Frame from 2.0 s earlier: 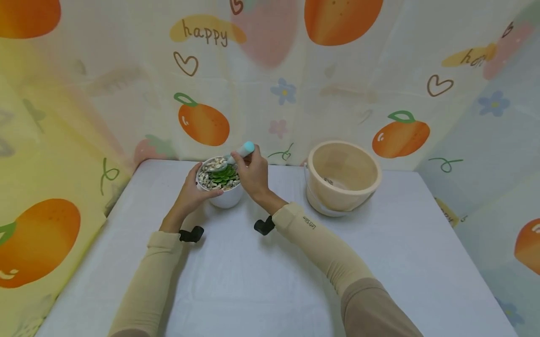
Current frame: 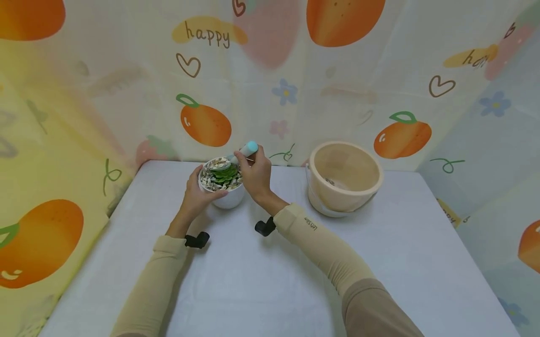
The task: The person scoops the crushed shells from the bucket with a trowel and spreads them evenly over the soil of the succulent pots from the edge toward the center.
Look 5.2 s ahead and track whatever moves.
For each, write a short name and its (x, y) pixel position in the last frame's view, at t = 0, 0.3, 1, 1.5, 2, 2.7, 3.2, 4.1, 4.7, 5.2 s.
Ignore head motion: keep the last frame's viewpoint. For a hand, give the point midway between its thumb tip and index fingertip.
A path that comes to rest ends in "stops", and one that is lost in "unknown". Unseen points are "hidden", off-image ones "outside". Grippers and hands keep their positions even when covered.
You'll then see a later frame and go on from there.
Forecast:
light blue trowel: (234, 158) (233, 159) (233, 159) (235, 159) (236, 158) (235, 158) (231, 159) (249, 158) (264, 157) (275, 160)
right hand: (234, 150) (233, 150) (231, 151) (233, 149) (233, 149) (232, 150) (230, 153) (252, 146) (268, 143) (282, 144)

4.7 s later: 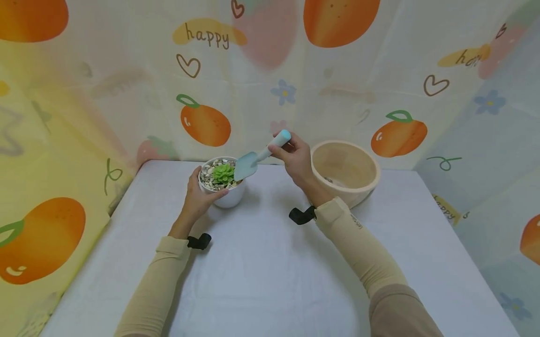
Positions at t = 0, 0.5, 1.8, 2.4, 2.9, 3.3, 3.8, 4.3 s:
light blue trowel: (262, 155) (274, 158) (303, 157) (326, 152) (345, 147) (357, 147) (354, 153) (346, 160)
right hand: (266, 142) (280, 143) (315, 143) (340, 138) (359, 133) (370, 134) (363, 139) (350, 148)

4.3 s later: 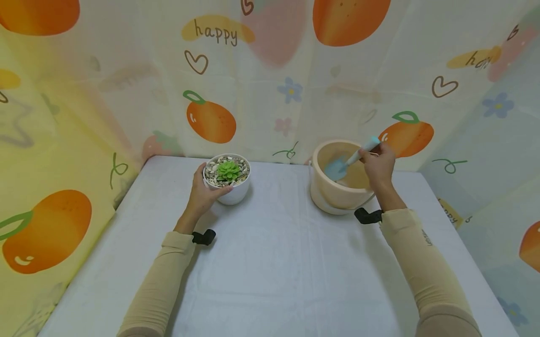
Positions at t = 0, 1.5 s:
right hand: (355, 148) (363, 156)

